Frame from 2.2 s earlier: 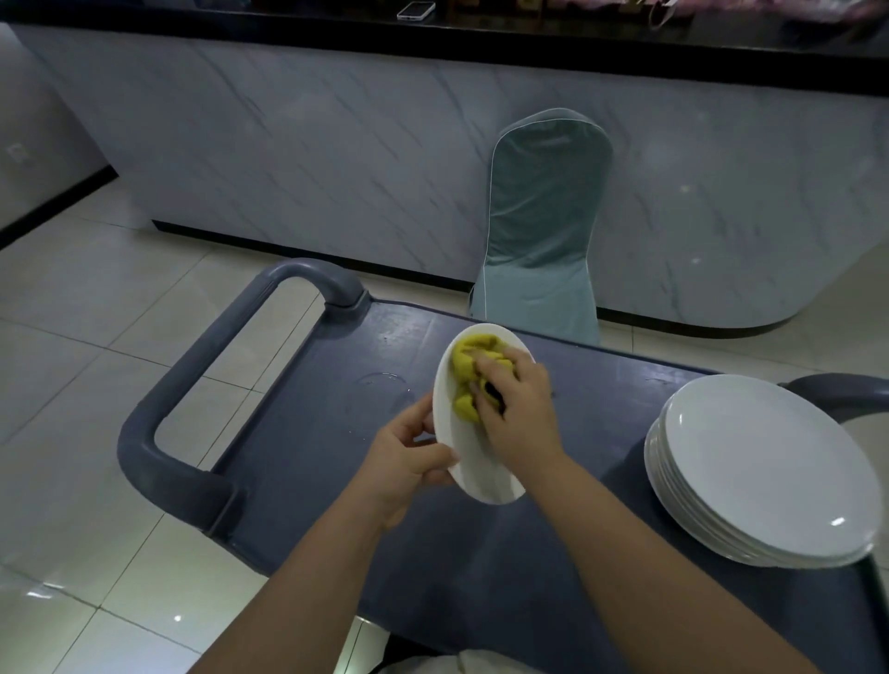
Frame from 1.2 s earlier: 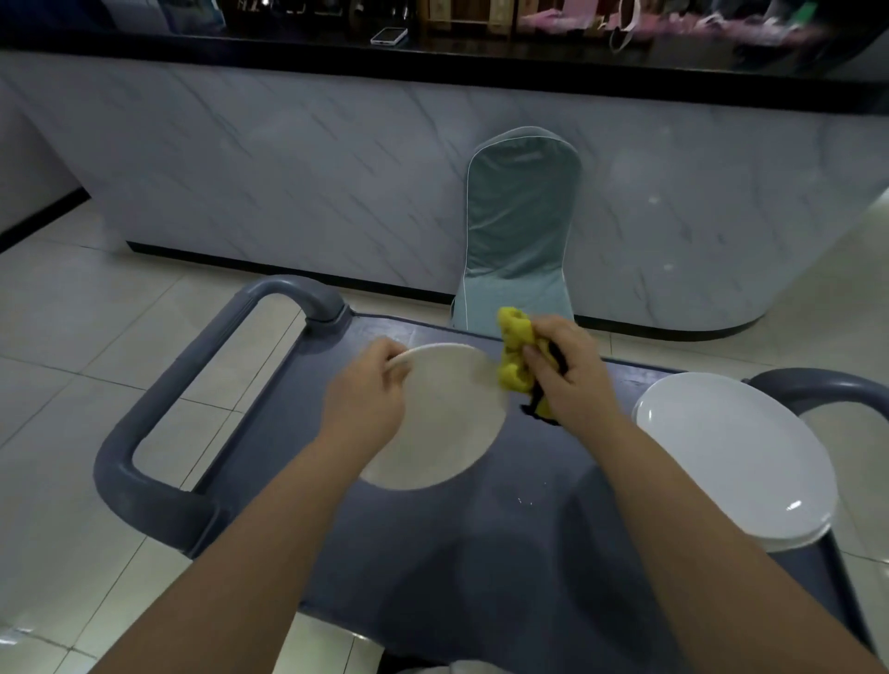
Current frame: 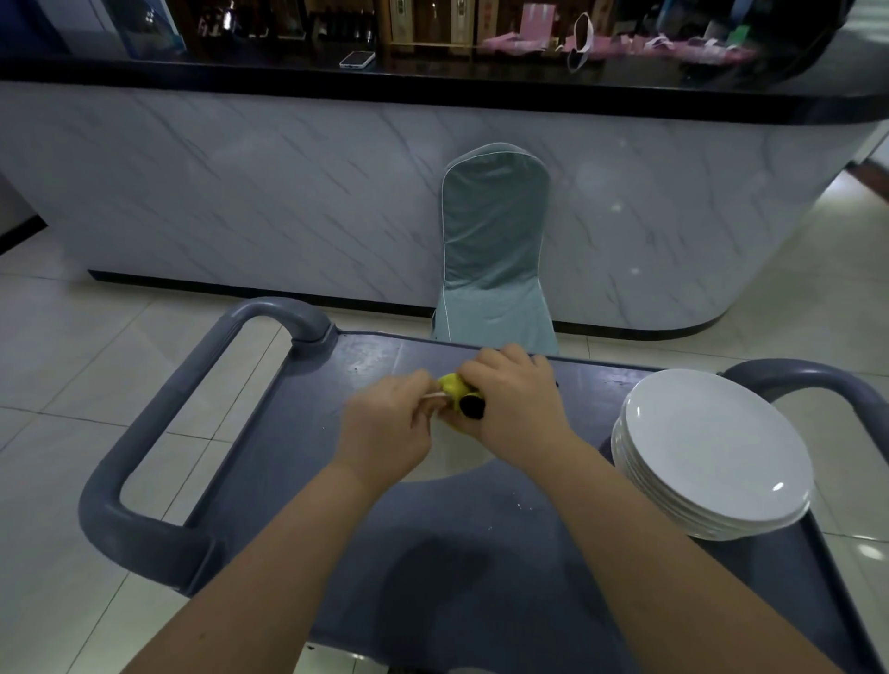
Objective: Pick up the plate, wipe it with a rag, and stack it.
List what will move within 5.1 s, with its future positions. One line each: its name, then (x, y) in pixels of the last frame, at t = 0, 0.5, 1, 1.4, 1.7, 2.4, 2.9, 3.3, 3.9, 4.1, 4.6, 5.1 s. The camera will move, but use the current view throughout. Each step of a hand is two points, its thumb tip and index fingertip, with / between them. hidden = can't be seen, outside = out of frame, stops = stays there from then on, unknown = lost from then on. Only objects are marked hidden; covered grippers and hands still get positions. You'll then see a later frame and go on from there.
white plate: (444, 438) (462, 424) (466, 411) (471, 377) (477, 416) (480, 417) (477, 401) (450, 411) (410, 363) (425, 382) (454, 368) (469, 412)
yellow and black rag: (463, 393) (521, 413) (551, 453) (554, 374) (566, 444) (555, 412) (567, 447) (505, 409) (437, 396) (476, 378) (463, 372) (452, 347)
left hand: (433, 393)/(428, 403) (469, 368)/(455, 367) (409, 344)/(411, 358) (489, 304)/(475, 313) (461, 357)/(457, 351) (520, 358)/(502, 355) (407, 361)/(415, 379) (408, 403)/(420, 401) (382, 409)/(381, 378) (399, 433)/(398, 397) (420, 407)/(421, 379) (455, 414)/(447, 379)
right hand: (440, 407)/(472, 392) (480, 386)/(508, 391) (518, 401)/(525, 397) (511, 337)/(540, 345) (526, 395)/(534, 398) (516, 382)/(536, 387) (534, 396)/(540, 402) (502, 417)/(495, 412) (406, 429)/(412, 390) (457, 349)/(473, 331) (433, 374)/(447, 345) (432, 336)/(440, 319)

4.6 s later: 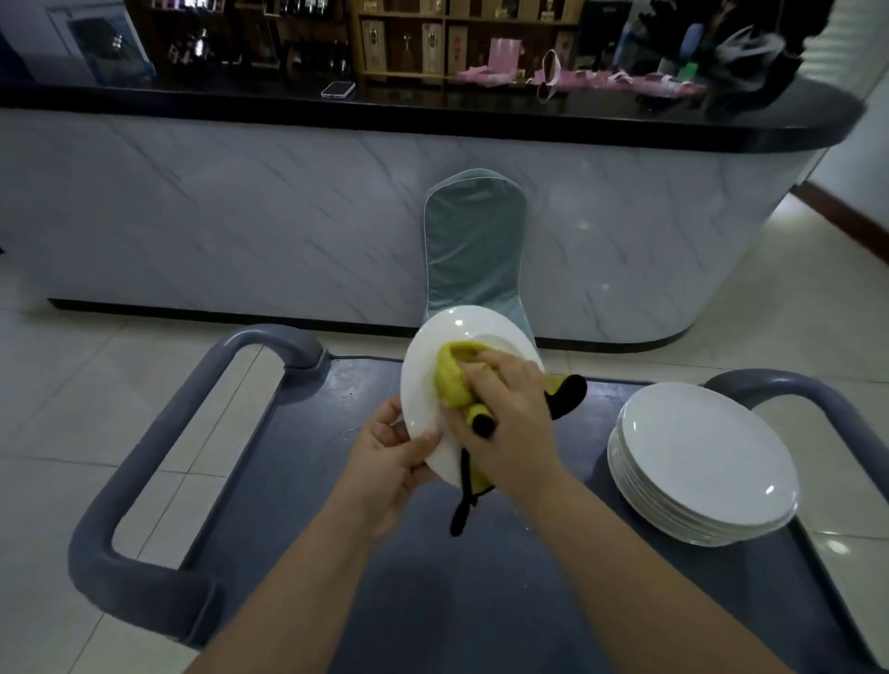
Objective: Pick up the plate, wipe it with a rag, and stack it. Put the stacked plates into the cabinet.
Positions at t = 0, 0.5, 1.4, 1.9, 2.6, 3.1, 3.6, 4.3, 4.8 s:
white plate: (468, 393) (484, 436) (469, 383) (497, 392) (607, 360) (725, 405) (713, 446) (704, 452) (716, 451)
yellow and black rag: (474, 396) (463, 372) (473, 454) (546, 469) (630, 565) (638, 602) (649, 621) stops
left hand: (438, 434)/(435, 405) (471, 438)/(459, 404) (442, 416)/(441, 394) (457, 413)/(457, 395) (558, 361)/(568, 347) (672, 428)/(718, 424) (669, 498)/(708, 498) (653, 389)/(643, 415) (659, 414)/(649, 414)
right hand: (447, 400)/(459, 371) (445, 363)/(452, 346) (450, 466)/(451, 437) (530, 456)/(540, 439) (615, 576)/(624, 549) (623, 630)/(653, 593) (730, 616)/(733, 588) (783, 492)/(787, 498) (795, 497)/(774, 501)

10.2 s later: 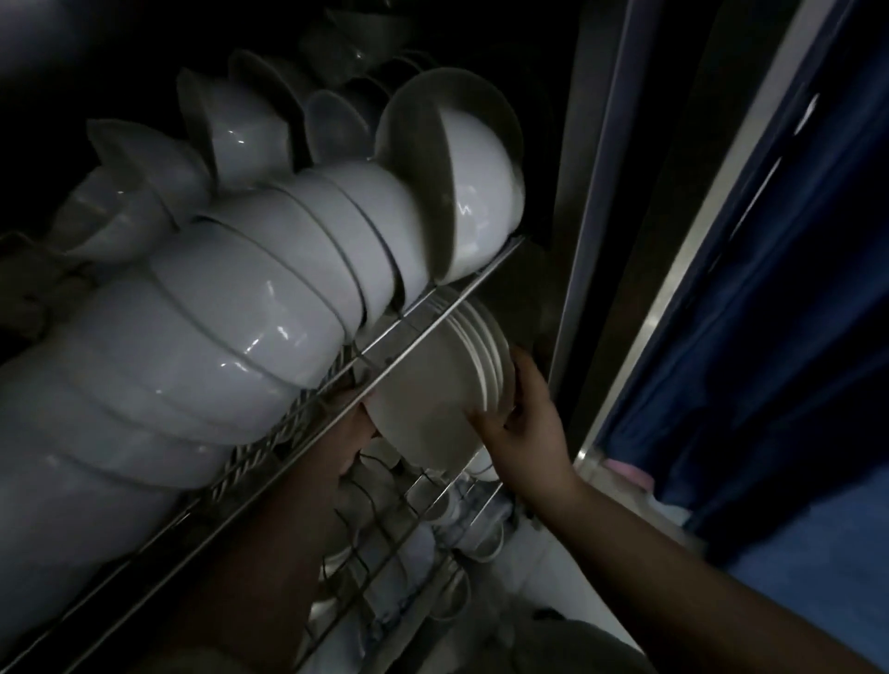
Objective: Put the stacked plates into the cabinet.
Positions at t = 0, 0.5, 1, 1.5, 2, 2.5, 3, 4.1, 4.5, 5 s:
white plate: (420, 389) (423, 393) (413, 401) (409, 407) (420, 435) hidden hidden hidden hidden hidden
stack of white plates: (432, 382) (437, 385) (428, 392) (427, 397) (439, 417) hidden hidden hidden hidden hidden
right hand: (465, 401)/(491, 342) (460, 422)/(510, 353) (450, 446)/(508, 356) (486, 456)/(503, 397) outside unknown

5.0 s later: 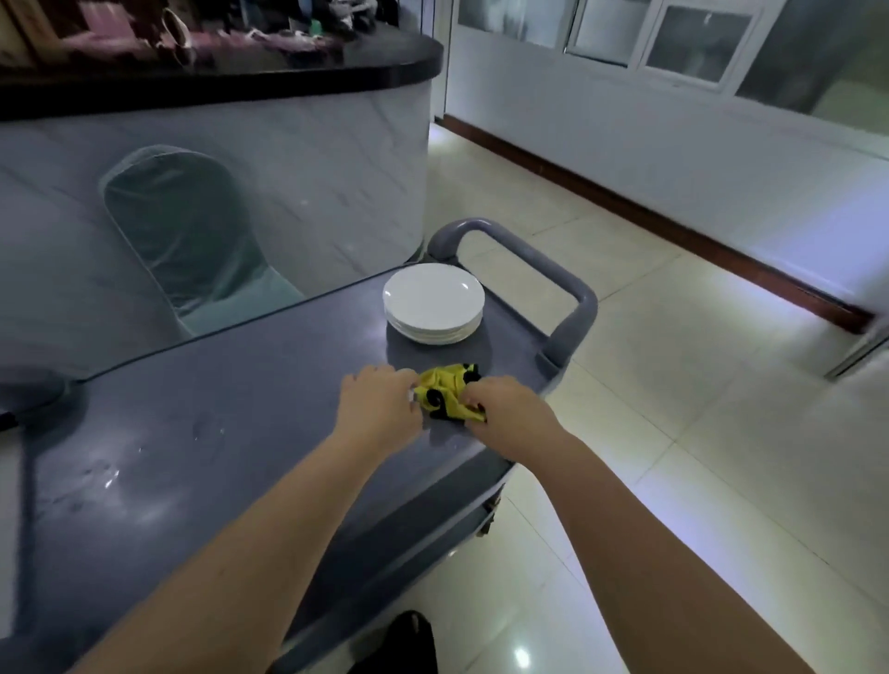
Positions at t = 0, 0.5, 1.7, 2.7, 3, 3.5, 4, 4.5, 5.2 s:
stack of white plates: (433, 302) (433, 303) (427, 312) (188, 555) outside hidden hidden hidden hidden
left hand: (411, 394)/(412, 381) (402, 293)/(385, 284) (387, 286)/(394, 305) outside/(110, 667) unknown
right hand: (474, 411)/(464, 400) (468, 300)/(467, 283) (465, 282)/(464, 284) (208, 445)/(211, 452) outside unknown

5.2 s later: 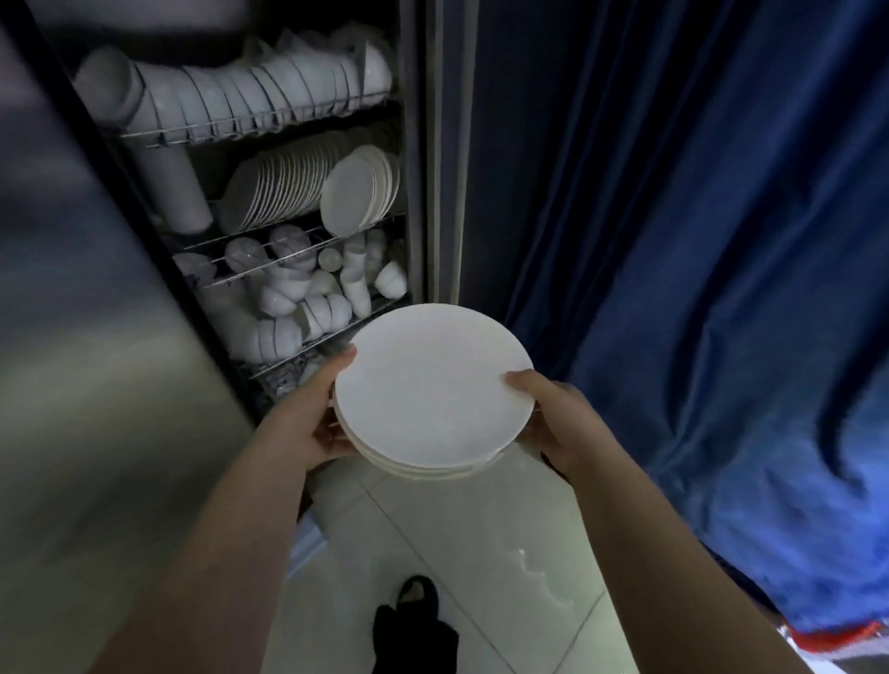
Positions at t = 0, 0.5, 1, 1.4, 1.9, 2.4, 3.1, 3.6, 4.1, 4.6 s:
stack of white plates: (433, 391) (394, 239) (342, 209) (316, 192) (322, 195) (327, 200) stops
left hand: (363, 350)/(375, 373) (347, 210)/(351, 236) (308, 197)/(307, 215) (281, 183)/(286, 193) (288, 195)/(303, 201) (296, 204)/(310, 207) (300, 205)/(313, 215) (300, 201)/(310, 212) (299, 202)/(307, 206) (296, 203)/(301, 209)
right hand: (504, 379)/(499, 383) (439, 225)/(437, 235) (378, 194)/(378, 202) (347, 177)/(355, 183) (339, 175)/(355, 180) (339, 186)/(359, 184) (338, 190)/(362, 178) (337, 193)/(365, 177) (332, 199)/(365, 177) (329, 210)/(366, 175)

